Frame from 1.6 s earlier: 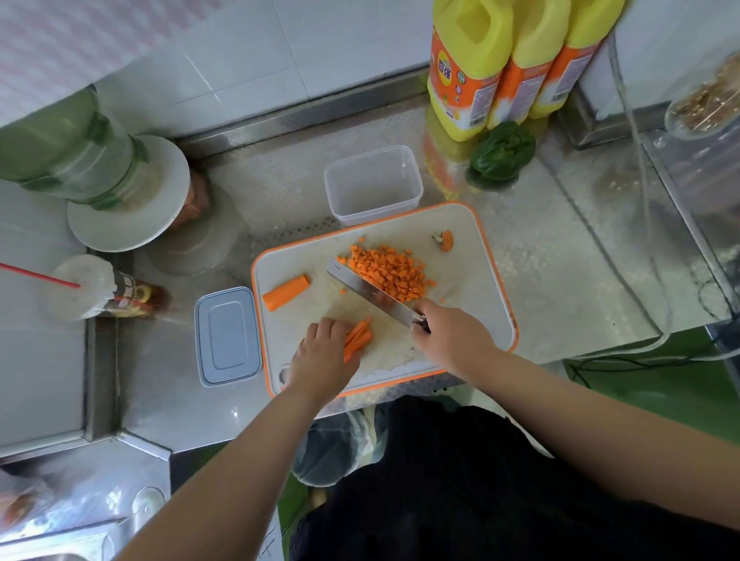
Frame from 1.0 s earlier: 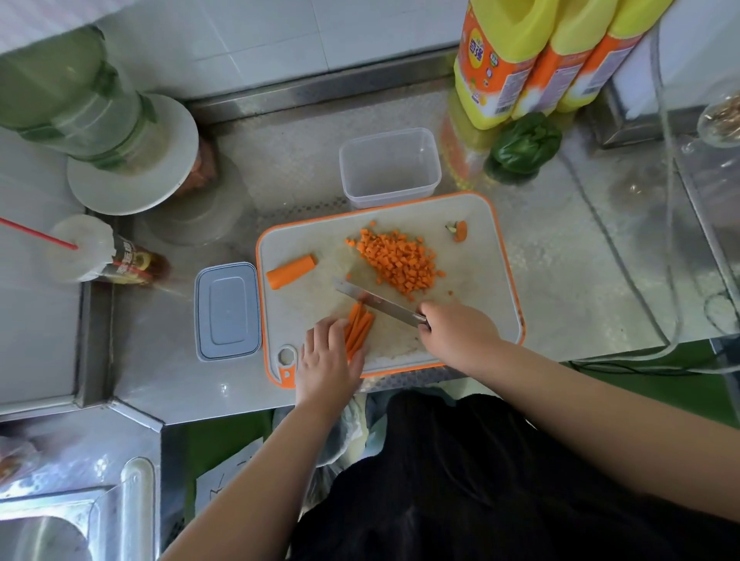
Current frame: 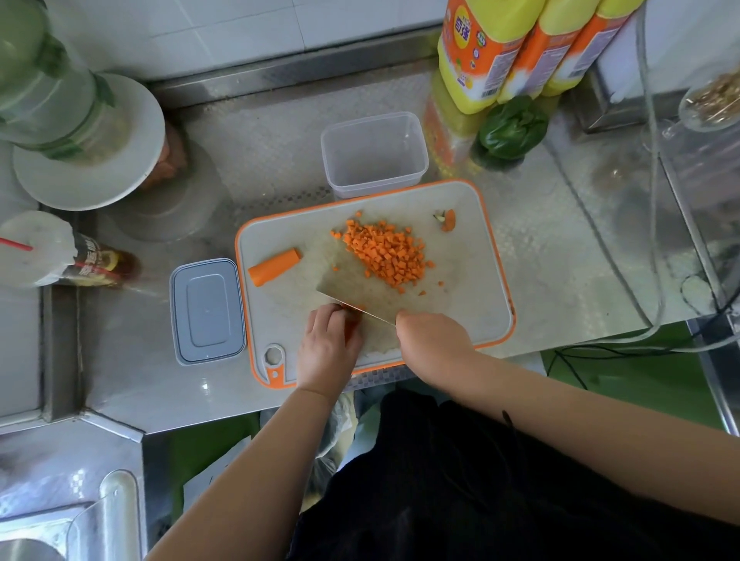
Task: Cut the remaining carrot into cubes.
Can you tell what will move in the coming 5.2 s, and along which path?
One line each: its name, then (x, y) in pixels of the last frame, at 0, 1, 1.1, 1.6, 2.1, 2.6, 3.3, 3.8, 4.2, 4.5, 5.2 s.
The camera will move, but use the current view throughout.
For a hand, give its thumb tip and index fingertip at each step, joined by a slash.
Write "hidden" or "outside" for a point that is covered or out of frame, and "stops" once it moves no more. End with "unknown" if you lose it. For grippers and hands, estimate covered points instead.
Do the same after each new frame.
kitchen cleaver with black handle: (368, 312) (355, 304) (356, 300) (356, 319) (349, 305) (350, 321) (351, 303) (343, 327) (343, 321) (344, 312) (344, 326)
bunch of carrot sticks: (349, 326) (348, 326) (348, 327) (347, 330) (346, 334) (344, 333) (344, 336) (340, 339) stops
left hand: (355, 325)/(348, 322) (354, 327)/(350, 327) (353, 328)/(350, 329) (351, 334)/(347, 336) (349, 335)/(346, 334) (348, 339)/(341, 338) (350, 338)/(347, 337) (346, 343)/(340, 344) stops
right hand: (426, 334)/(410, 328) (399, 330)/(399, 332) (388, 323)/(399, 330) (406, 341)/(402, 344) (388, 331)/(393, 336) (396, 343)/(395, 344) (380, 328)/(392, 338) (394, 353)/(393, 355) (385, 352)/(385, 349) (379, 336)/(391, 347) (400, 356)/(390, 353)

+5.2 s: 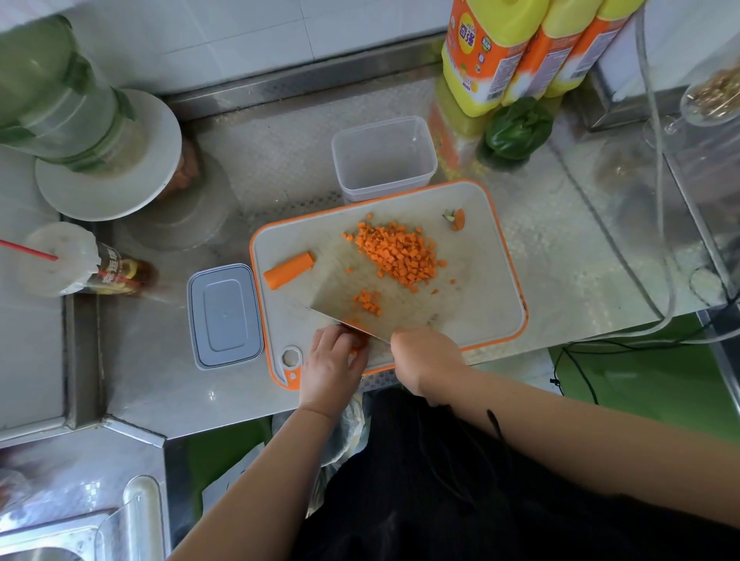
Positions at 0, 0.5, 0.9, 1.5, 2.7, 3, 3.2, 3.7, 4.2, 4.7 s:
kitchen cleaver with black handle: (361, 326) (364, 325) (360, 332) (360, 317) (352, 327) (349, 336) (351, 336) (345, 315) (345, 331) (333, 313)
left hand: (363, 343)/(356, 346) (360, 348)/(356, 346) (359, 344)/(355, 342) (356, 346)/(355, 343) (352, 350)/(350, 349) (352, 350)/(351, 349) (352, 348)/(354, 345) (351, 350)/(352, 349) (344, 353)/(348, 349) (341, 355)/(349, 350)
right hand: (416, 354)/(407, 352) (401, 342)/(411, 350) (417, 354)/(415, 356) (396, 336)/(404, 346) (388, 343)/(398, 351) (400, 360)/(402, 358) (406, 360)/(401, 360) (379, 338)/(390, 342) (384, 351)/(396, 359) (364, 340)/(375, 343)

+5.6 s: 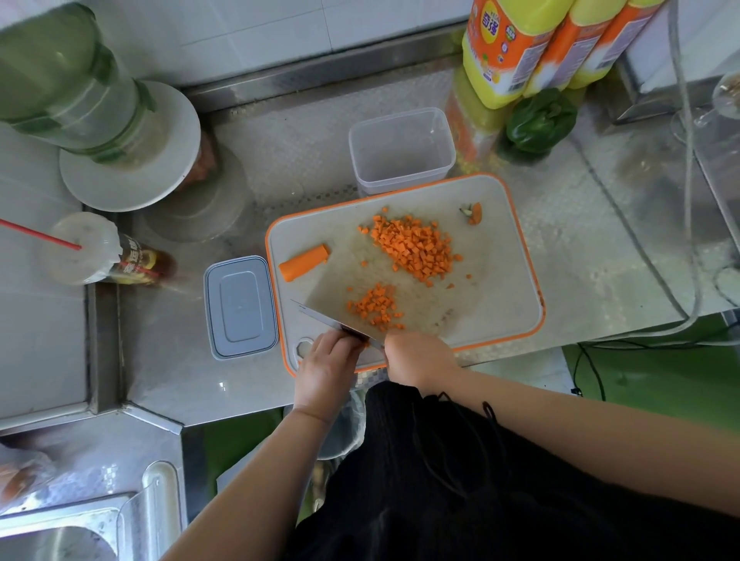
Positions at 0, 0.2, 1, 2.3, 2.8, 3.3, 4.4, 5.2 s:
kitchen cleaver with black handle: (343, 327) (352, 307) (350, 327) (389, 291) (387, 341) (418, 260) (430, 252) (414, 271)
thick carrot piece: (304, 263) (304, 263) (304, 263) (304, 263) (304, 263) (304, 263) (309, 258) (346, 308)
left hand: (357, 343)/(356, 342) (352, 353)/(355, 344) (347, 356)/(353, 343) (350, 310)/(355, 304) (307, 312)/(311, 308) (317, 314)/(323, 311) (317, 279)/(304, 246) (355, 308)/(350, 294)
right hand: (401, 355)/(400, 354) (385, 334)/(398, 342) (395, 354)/(401, 359) (420, 312)/(444, 319) (426, 337)/(448, 336) (441, 280)/(463, 296) (462, 285)/(481, 293) (441, 302)/(458, 314)

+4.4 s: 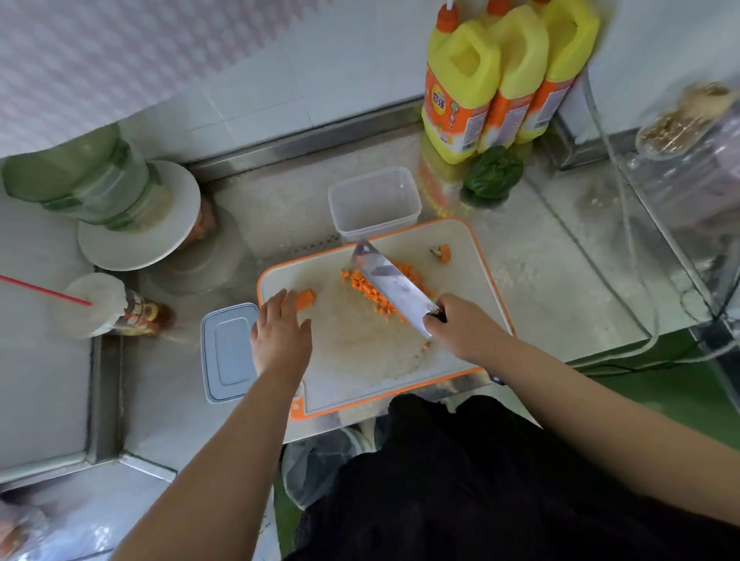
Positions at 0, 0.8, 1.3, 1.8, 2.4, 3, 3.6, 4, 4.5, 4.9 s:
kitchen cleaver with black handle: (399, 289) (387, 307) (363, 316) (358, 342) (349, 338) (344, 346) (345, 353) (352, 352) (374, 321) (392, 329)
thick carrot piece: (296, 302) (332, 346) (341, 351) (351, 357) stops
thin carrot slice: hidden hidden hidden hidden hidden hidden (356, 350) (356, 350) (371, 314) (379, 305)
left hand: (303, 320)/(291, 291) (339, 345)/(334, 333) (335, 352)/(334, 341) (343, 364)/(335, 360) (351, 363)/(358, 356) (348, 356)/(353, 359) (338, 353)/(334, 350) (328, 304)/(331, 312) (297, 286)/(306, 283) (365, 292)/(368, 295)
right hand: (430, 317)/(446, 323) (414, 334)/(429, 344) (392, 331)/(404, 334) (390, 349)/(404, 352) (384, 344)/(402, 350) (397, 346)/(394, 348) (398, 366)/(394, 354) (401, 364)/(394, 356) (412, 344)/(425, 333) (430, 342)/(434, 325)

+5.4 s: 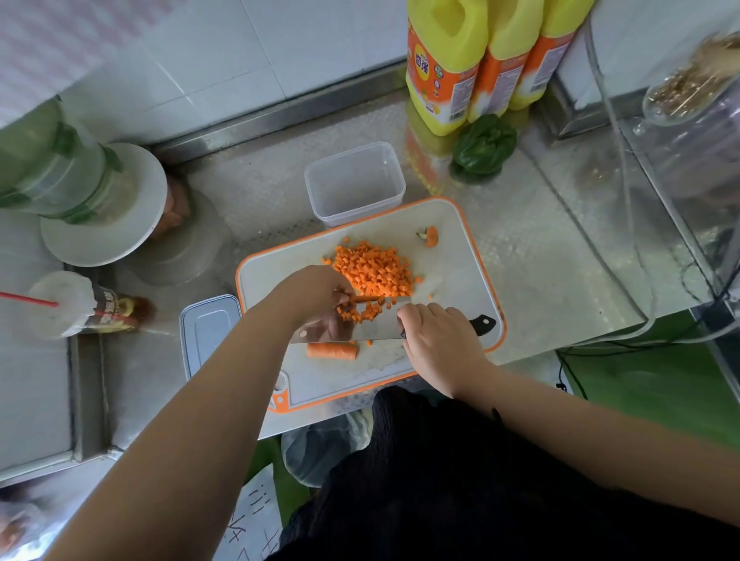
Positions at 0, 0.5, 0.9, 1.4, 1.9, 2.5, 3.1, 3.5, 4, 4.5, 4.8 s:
kitchen cleaver with black handle: (372, 326) (375, 320) (373, 320) (374, 323) (378, 317) (360, 332) (371, 295) (375, 305) (383, 312) (342, 339) (337, 341)
thin carrot slice: (363, 300) (368, 290) (378, 287) (370, 285) (339, 242) (305, 301) (342, 334) stops
left hand: (340, 290)/(350, 296) (348, 283)/(359, 292) (372, 270)/(381, 282) (362, 283)/(369, 297) (325, 239)/(338, 244) (289, 315)/(290, 304) (325, 326)/(336, 325) (276, 318)/(286, 304) (353, 266)/(351, 277) (332, 354)/(330, 354) (329, 352)/(331, 353)
right hand: (421, 331)/(416, 326) (425, 332)/(420, 321) (426, 330)/(418, 319) (432, 336)/(423, 329) (399, 330)/(420, 331) (394, 331)/(417, 345) (408, 308)/(430, 320) (414, 325)/(426, 313) (422, 332)/(430, 323) (376, 341)/(393, 348) (373, 342)/(391, 350)

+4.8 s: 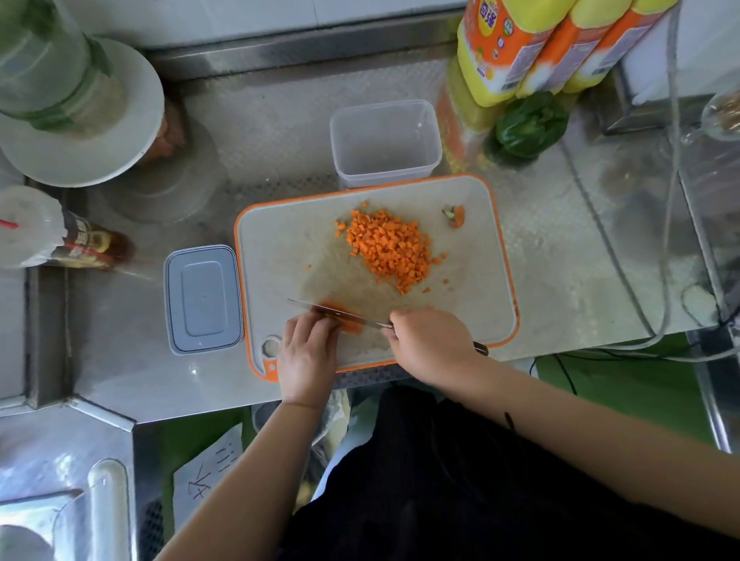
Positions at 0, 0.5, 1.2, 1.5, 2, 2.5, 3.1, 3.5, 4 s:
kitchen cleaver with black handle: (347, 315) (335, 309) (344, 317) (346, 322) (340, 314) (334, 314) (330, 302) (331, 317) (314, 312)
left hand: (333, 325)/(334, 326) (331, 323)/(333, 323) (354, 294)/(332, 308) (360, 291)/(345, 296) (332, 331)/(327, 327) (328, 328)/(329, 325) stops
right hand: (386, 321)/(405, 333) (397, 322)/(396, 332) (390, 329)/(390, 326) (403, 335)/(388, 320) (380, 325)/(394, 331) (392, 325)/(395, 334) (367, 320)/(390, 325) (371, 327)/(394, 334) (361, 325)/(373, 330)

